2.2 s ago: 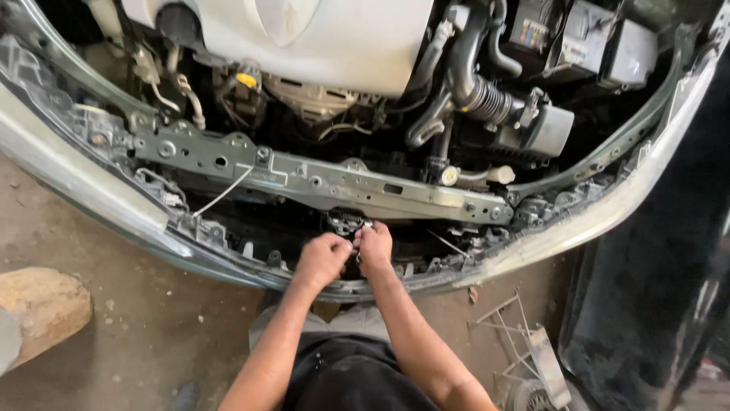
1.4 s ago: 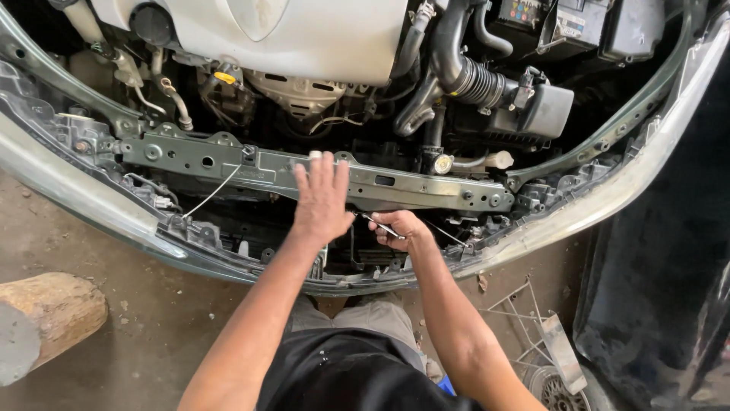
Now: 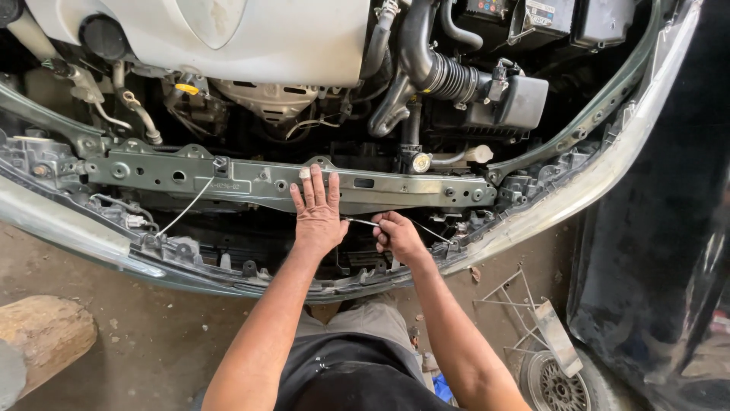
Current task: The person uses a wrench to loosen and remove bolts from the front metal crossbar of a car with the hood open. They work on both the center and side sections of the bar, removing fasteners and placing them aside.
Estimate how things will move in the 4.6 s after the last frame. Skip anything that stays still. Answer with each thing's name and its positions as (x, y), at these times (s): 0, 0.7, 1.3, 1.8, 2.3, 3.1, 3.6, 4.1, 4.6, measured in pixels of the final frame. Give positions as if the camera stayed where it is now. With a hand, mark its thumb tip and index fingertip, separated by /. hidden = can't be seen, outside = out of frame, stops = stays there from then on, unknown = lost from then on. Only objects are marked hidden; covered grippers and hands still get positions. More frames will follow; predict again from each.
left hand: (351, 221)/(331, 172) (349, 223)/(330, 171) (349, 223)/(331, 171) (353, 222)/(337, 173) (355, 225)/(339, 172) (333, 209)/(338, 171) (350, 216)/(330, 163) stops
right hand: (382, 220)/(375, 219) (370, 226)/(366, 223) (379, 221)/(370, 224) (360, 226)/(355, 228) (379, 218)/(373, 217) (367, 232)/(364, 233) (368, 211)/(358, 215) (377, 217)/(369, 219) (370, 216)/(362, 217)

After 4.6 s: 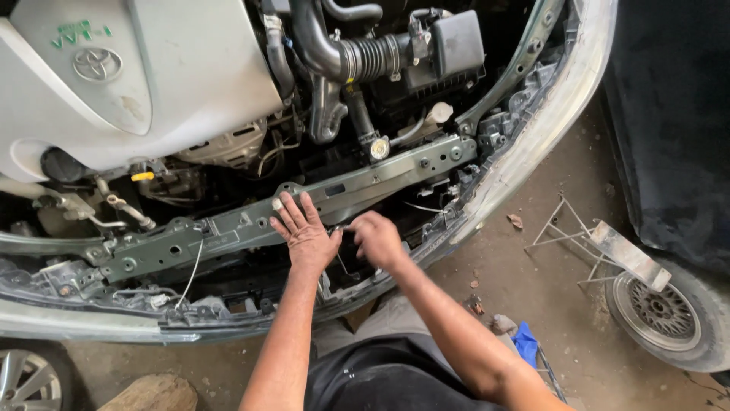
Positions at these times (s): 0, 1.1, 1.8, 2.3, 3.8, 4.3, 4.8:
small silver wrench: (347, 228) (335, 240) (343, 230) (349, 228) (352, 237) (346, 232) (341, 229)
right hand: (356, 223)/(350, 226) (324, 260)/(326, 259) (352, 224)/(348, 229) (358, 230)/(353, 234) (352, 244)/(353, 244) (338, 243)/(341, 241) (349, 234)/(345, 235)

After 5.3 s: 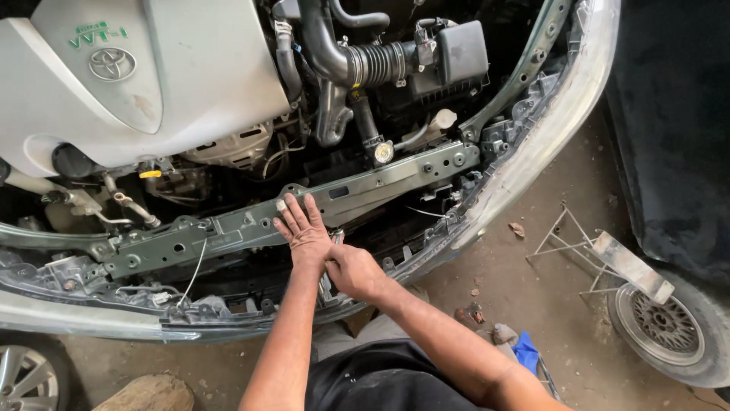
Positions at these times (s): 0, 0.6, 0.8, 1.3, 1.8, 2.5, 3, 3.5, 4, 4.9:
small silver wrench: (339, 240) (359, 225) (338, 239) (360, 222) (340, 240) (336, 239) (350, 229) (337, 237) (353, 226) (356, 222)
right hand: (330, 261)/(331, 259) (370, 216)/(366, 218) (331, 260)/(331, 260) (372, 217)/(365, 218) (340, 258)/(336, 256) (329, 262)/(328, 260) (363, 234)/(355, 233) (331, 254)/(327, 257) (370, 230)/(362, 233) (373, 213)/(366, 214)

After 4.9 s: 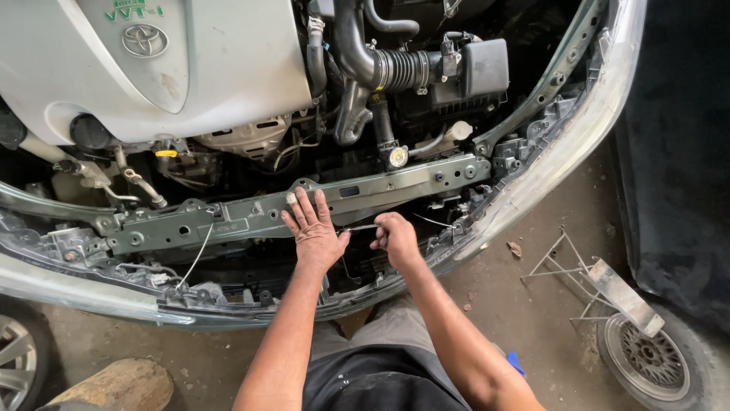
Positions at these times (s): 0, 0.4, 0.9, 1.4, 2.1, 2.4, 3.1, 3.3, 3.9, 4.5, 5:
small silver wrench: (366, 227) (341, 239) (357, 234) (364, 226) (358, 231) (350, 231) (362, 239) (360, 247) (358, 222) (353, 220) (365, 231)
left hand: (349, 234)/(314, 191) (345, 234)/(310, 191) (349, 235)/(311, 189) (348, 234)/(313, 189) (345, 231)/(312, 187) (345, 233)/(311, 189) (347, 234)/(311, 190) (347, 236)/(312, 190) (339, 246)/(317, 193) (345, 250)/(334, 226) (345, 240)/(334, 234)
right hand: (384, 220)/(377, 220) (337, 258)/(336, 257) (368, 240)/(364, 244) (381, 218)/(377, 220) (372, 236)/(366, 236) (359, 232)/(354, 233) (376, 249)/(367, 243) (376, 244)/(372, 243) (347, 233)/(346, 238) (343, 227)/(349, 233) (368, 235)/(375, 236)

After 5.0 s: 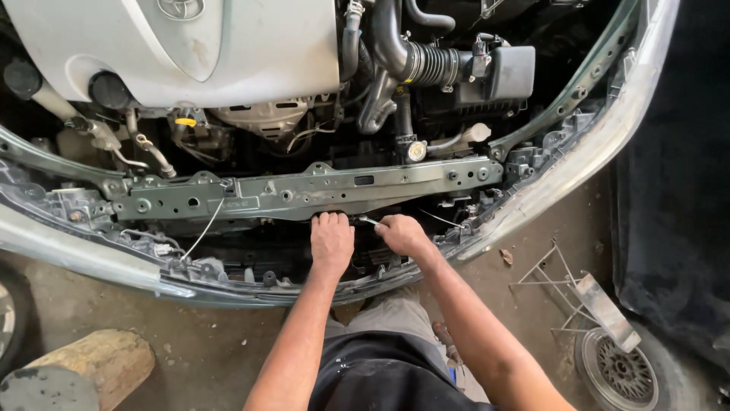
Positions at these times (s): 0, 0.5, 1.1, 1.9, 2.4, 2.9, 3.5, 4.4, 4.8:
small silver wrench: (373, 223) (367, 222) (369, 228) (361, 231) (368, 229) (374, 223) (365, 234) (378, 239) (372, 220)
left hand: (354, 229)/(344, 222) (355, 228)/(344, 223) (358, 229)/(347, 224) (354, 225)/(345, 224) (357, 228)/(346, 224) (358, 227)/(347, 223) (357, 228)/(345, 224) (362, 203)/(343, 161) (364, 204)/(347, 160)
right hand: (376, 227)/(382, 228) (374, 225)/(379, 222) (378, 228)/(376, 224) (364, 241)/(362, 237) (382, 236)/(374, 235) (390, 224)/(384, 219) (365, 248)/(364, 242) (362, 216)/(362, 222) (363, 216)/(363, 220)

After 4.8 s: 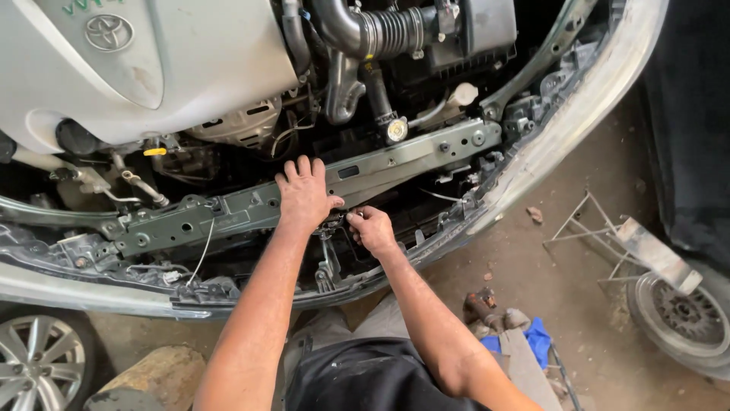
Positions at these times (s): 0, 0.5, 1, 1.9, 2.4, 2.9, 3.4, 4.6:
small silver wrench: (358, 217) (360, 219) (365, 220) (364, 218) (373, 211) outside hidden (475, 186)
left hand: (343, 205)/(315, 163) (344, 204)/(317, 160) (345, 201)/(319, 161) (345, 201)/(319, 160) (346, 199)/(321, 159) (355, 216)/(312, 154) (350, 224)/(309, 166) (345, 199)/(313, 153)
right hand: (348, 215)/(350, 219) (349, 216)/(347, 219) (351, 217)/(349, 219) (351, 216)/(351, 215) (365, 207)/(366, 204) outside outside (429, 170)/(434, 174)

